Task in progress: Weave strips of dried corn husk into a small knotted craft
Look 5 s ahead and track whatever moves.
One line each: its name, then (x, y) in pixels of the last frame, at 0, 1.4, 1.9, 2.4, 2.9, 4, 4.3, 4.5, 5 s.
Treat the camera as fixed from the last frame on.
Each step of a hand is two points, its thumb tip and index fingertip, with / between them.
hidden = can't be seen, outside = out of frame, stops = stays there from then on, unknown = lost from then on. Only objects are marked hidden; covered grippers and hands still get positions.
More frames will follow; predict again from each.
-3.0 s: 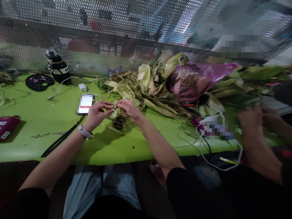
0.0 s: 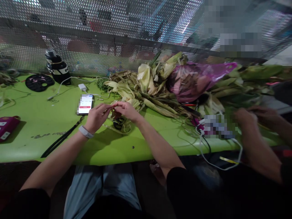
left hand: (111, 110)/(113, 107) (111, 110)/(112, 108) (112, 108)/(111, 107) (108, 104)/(107, 105) (114, 111)/(114, 106) (109, 106)/(108, 109) (110, 108)/(107, 113) (111, 109)/(108, 114) (113, 111)/(108, 117)
right hand: (113, 109)/(112, 108) (114, 107)/(113, 103) (120, 102)/(115, 102) (125, 100)/(120, 101) (117, 105)/(114, 103) (120, 101)/(117, 101) (121, 100)/(118, 102) (122, 100)/(118, 102) (117, 105)/(115, 106)

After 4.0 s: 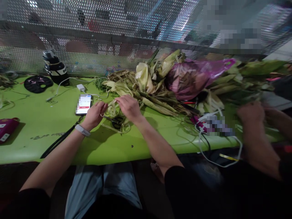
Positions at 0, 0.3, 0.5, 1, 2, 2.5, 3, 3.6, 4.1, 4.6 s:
left hand: (107, 106)/(107, 109) (108, 108)/(105, 113) (109, 109)/(106, 114) (111, 111)/(107, 117) (113, 114)/(111, 113) (112, 115)/(111, 113) (112, 115)/(111, 114) (108, 108)/(105, 108) (108, 111)/(107, 105) (109, 112)/(107, 107)
right hand: (118, 101)/(115, 101) (119, 100)/(116, 102) (120, 100)/(116, 102) (115, 105)/(114, 106) (113, 111)/(110, 111) (112, 110)/(111, 110) (113, 109)/(109, 108) (112, 108)/(114, 109) (116, 111)/(110, 105) (116, 114)/(107, 105)

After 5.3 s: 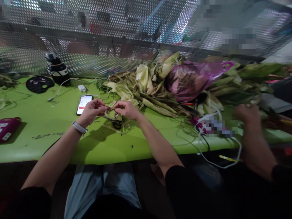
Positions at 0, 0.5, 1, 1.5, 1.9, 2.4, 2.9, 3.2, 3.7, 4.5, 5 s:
left hand: (108, 109)/(103, 107) (110, 110)/(108, 105) (110, 109)/(108, 108) (110, 109)/(109, 109) (110, 110)/(109, 109) (110, 110)/(111, 108) (113, 115)/(115, 112) (109, 106)/(109, 106) (101, 100)/(103, 101) (101, 100)/(103, 103) (101, 100)/(100, 100)
right hand: (115, 111)/(113, 111) (114, 112)/(111, 112) (112, 109)/(110, 109) (113, 107)/(111, 105) (114, 108)/(113, 108) (113, 105)/(115, 106) (121, 100)/(120, 102) (122, 98)/(123, 101) (110, 112)/(109, 111) (110, 109)/(109, 109) (117, 101)/(116, 100)

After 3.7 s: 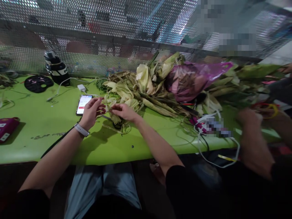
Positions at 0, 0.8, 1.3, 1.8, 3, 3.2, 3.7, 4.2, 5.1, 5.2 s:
knotted corn husk strips: (107, 108) (107, 109) (108, 106) (106, 104) (117, 107) (115, 109) (109, 110) (113, 111) (109, 108) (109, 108)
left hand: (102, 100)/(103, 101) (101, 100)/(104, 103) (101, 100)/(100, 100) (104, 103)/(104, 100) (117, 117)/(115, 111) (116, 116)/(115, 115) (109, 106)/(109, 104) (107, 108)/(111, 110) (106, 105)/(103, 110) (104, 103)/(105, 106)
right hand: (111, 112)/(109, 111) (110, 109)/(109, 109) (117, 101)/(117, 100) (115, 99)/(113, 102) (120, 97)/(121, 102) (116, 102)/(115, 104) (114, 110)/(113, 108) (118, 104)/(116, 104) (111, 112)/(113, 111) (110, 113)/(113, 113)

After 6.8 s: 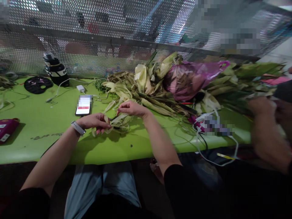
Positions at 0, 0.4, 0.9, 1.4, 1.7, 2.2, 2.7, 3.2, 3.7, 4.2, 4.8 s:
knotted corn husk strips: (112, 121) (110, 114) (113, 112) (112, 106) (112, 106) (107, 110) (106, 111) (105, 111) (108, 109) (107, 110) (108, 107)
left hand: (111, 128)/(109, 129) (108, 111)/(109, 110) (113, 116)/(113, 118) (106, 106)/(108, 106) (107, 106)/(107, 106) (106, 105)/(106, 104) (104, 104)/(105, 103) (104, 104)/(105, 103) (109, 107)/(110, 106) (108, 106)/(109, 105) (105, 105)/(106, 107)
right hand: (118, 111)/(118, 114) (114, 116)/(113, 113) (116, 101)/(117, 104) (119, 100)/(118, 96) (119, 101)/(117, 100) (108, 114)/(110, 116) (103, 120)/(103, 119) (104, 115)/(104, 114) (101, 119)/(103, 111) (102, 119)/(105, 118) (110, 107)/(112, 109)

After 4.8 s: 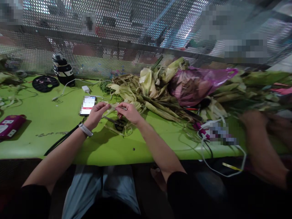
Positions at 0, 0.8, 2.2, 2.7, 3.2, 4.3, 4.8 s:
knotted corn husk strips: (112, 108) (111, 111) (115, 114) (116, 115) (116, 114) (117, 114) (115, 112)
left hand: (110, 106)/(110, 108) (109, 104)/(108, 109) (112, 117)/(110, 120) (114, 118)/(116, 120) (114, 115)/(116, 117) (115, 115)/(116, 117) (113, 112)/(113, 113)
right hand: (115, 109)/(116, 110) (114, 112)/(116, 114) (123, 107)/(121, 105) (124, 103)/(124, 102) (124, 102)/(124, 102) (124, 102)/(124, 102) (122, 107)/(119, 105)

